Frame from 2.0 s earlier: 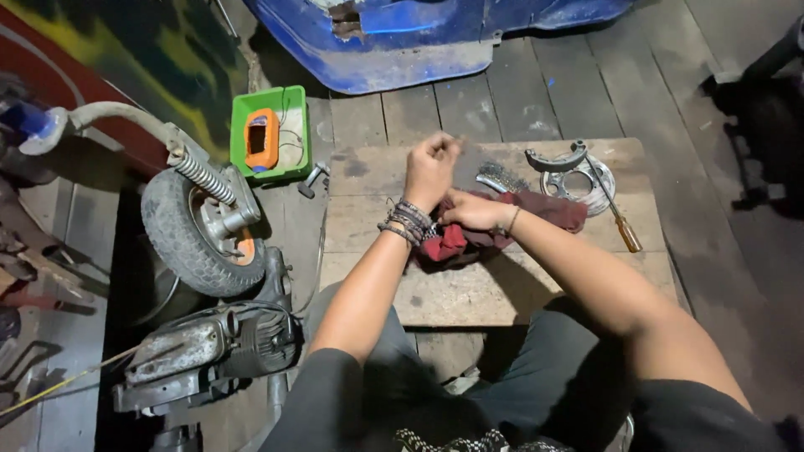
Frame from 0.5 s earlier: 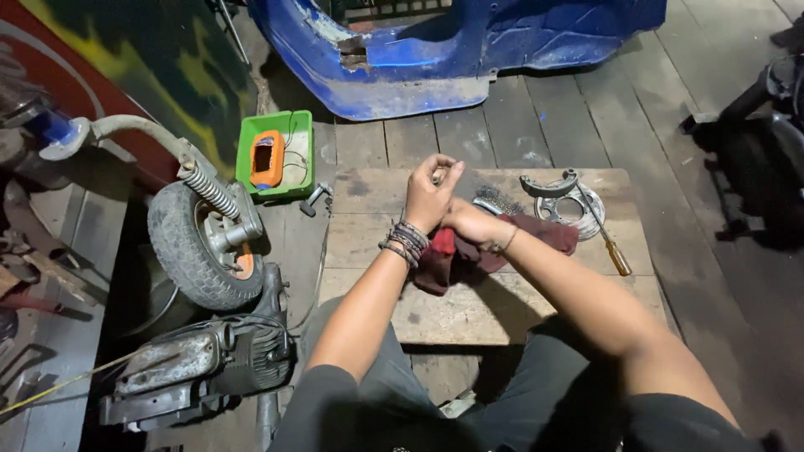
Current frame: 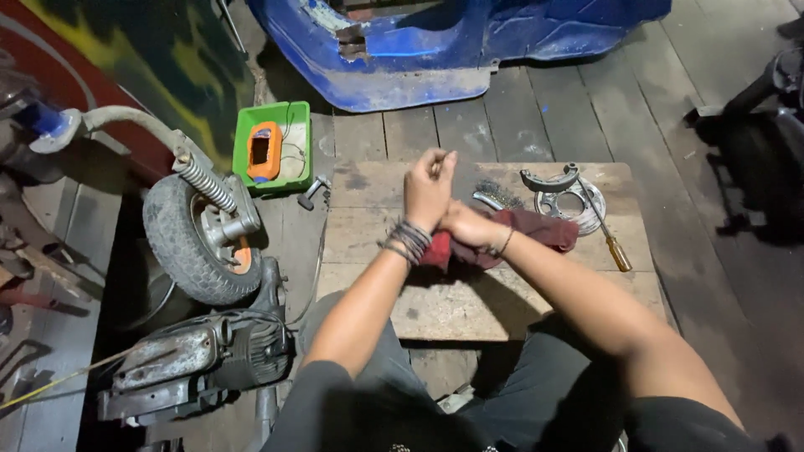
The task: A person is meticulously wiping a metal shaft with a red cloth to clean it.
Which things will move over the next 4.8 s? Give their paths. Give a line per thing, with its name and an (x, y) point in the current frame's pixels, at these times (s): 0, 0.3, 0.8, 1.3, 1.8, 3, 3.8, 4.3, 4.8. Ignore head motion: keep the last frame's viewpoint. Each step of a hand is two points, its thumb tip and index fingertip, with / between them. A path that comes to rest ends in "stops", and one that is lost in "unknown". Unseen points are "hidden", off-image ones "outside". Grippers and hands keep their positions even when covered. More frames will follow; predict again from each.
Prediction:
left hand: (452, 155)/(452, 165) (444, 152)/(454, 166) (455, 152)/(454, 162) (474, 169)/(467, 180) (469, 167)/(465, 177) (464, 163)/(455, 164) (473, 174)/(469, 187) (468, 171)/(464, 182) (479, 177)/(473, 184)
right hand: (426, 228)/(417, 228) (430, 217)/(424, 207) (433, 231)/(421, 228) (433, 229)/(425, 230) (433, 225)/(435, 233) (430, 219)/(424, 219) (438, 225)/(430, 233) (437, 233)/(439, 240) (446, 229)/(440, 233)

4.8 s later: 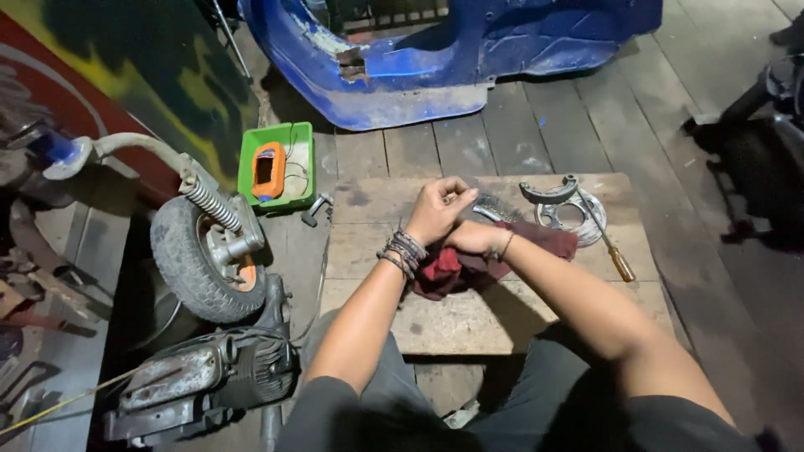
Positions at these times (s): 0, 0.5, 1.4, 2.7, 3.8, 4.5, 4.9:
geared metal shaft: (445, 222) (441, 220) (443, 222) (433, 214) (427, 222) (424, 212) (427, 214)
left hand: (477, 191)/(472, 199) (464, 184)/(463, 194) (471, 188)/(468, 198) (441, 172)/(442, 175) (435, 176)/(448, 169) (429, 177)/(416, 167) (436, 178)/(428, 171)
right hand: (448, 243)/(442, 247) (439, 233)/(437, 237) (441, 245)/(434, 247) (435, 230)/(431, 223) (442, 233)/(444, 211) (436, 234)/(436, 215) (443, 237)/(443, 217)

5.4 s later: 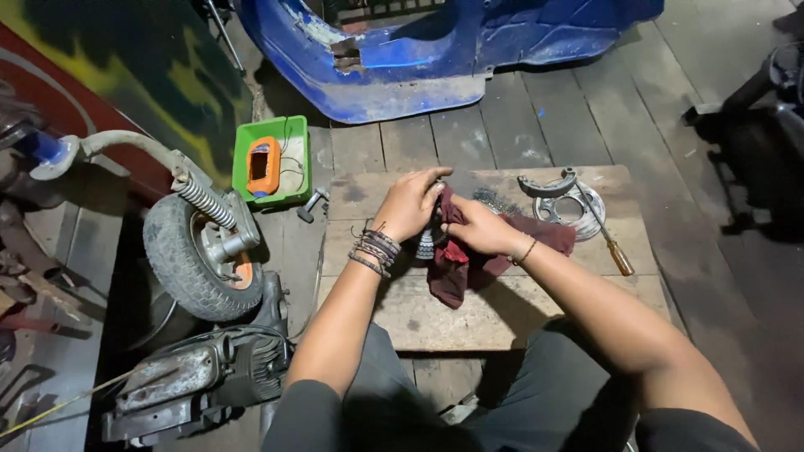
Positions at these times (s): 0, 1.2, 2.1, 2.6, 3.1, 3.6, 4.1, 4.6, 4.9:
dark red cloth: (484, 260) (486, 262) (518, 231) stops
geared metal shaft: (432, 218) (423, 213) stops
left hand: (440, 185)/(451, 172) (430, 182)/(419, 170) (430, 182)/(427, 175) (426, 188)/(426, 181) (428, 188)/(431, 179) (420, 187)/(422, 173) stops
right hand: (445, 230)/(448, 218) (443, 236)/(441, 216) (442, 227)/(443, 212) (443, 220)/(441, 213) (448, 230)/(439, 198) (441, 243)/(439, 214) stops

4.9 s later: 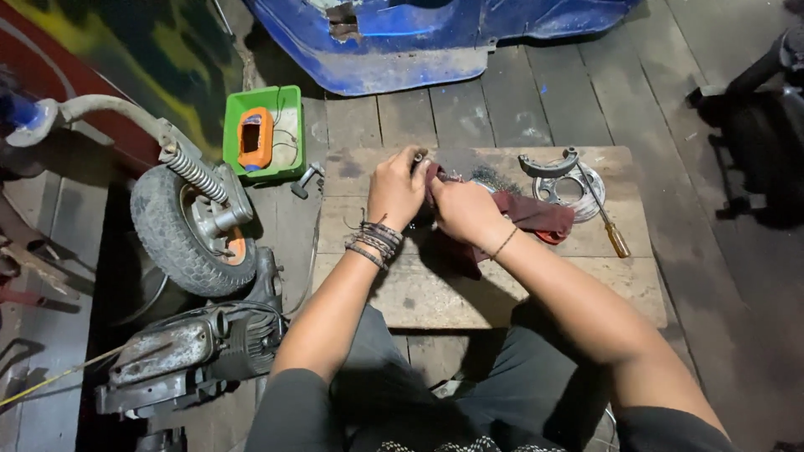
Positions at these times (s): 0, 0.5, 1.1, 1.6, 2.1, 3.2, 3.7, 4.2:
left hand: (424, 163)/(424, 153) (429, 165)/(422, 159) (426, 161)/(420, 153) (426, 161)/(417, 147) (435, 163)/(433, 150) (436, 163)/(435, 141) (433, 159)/(437, 138) (431, 162)/(428, 148)

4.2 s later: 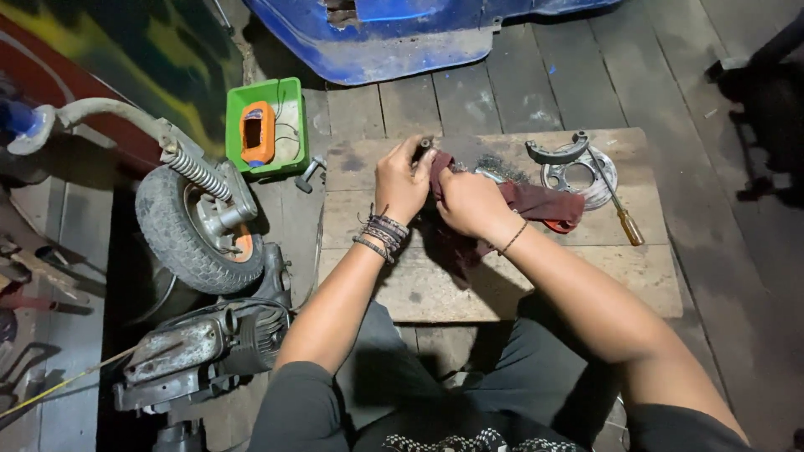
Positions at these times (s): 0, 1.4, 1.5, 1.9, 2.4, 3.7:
dark red cloth: (516, 201) (499, 194) (500, 193) (502, 193) stops
right hand: (441, 199)/(450, 188) (421, 202)/(424, 165) (418, 186)/(422, 147) (423, 196)/(428, 156) (425, 197)/(422, 149) (448, 199)/(438, 156)

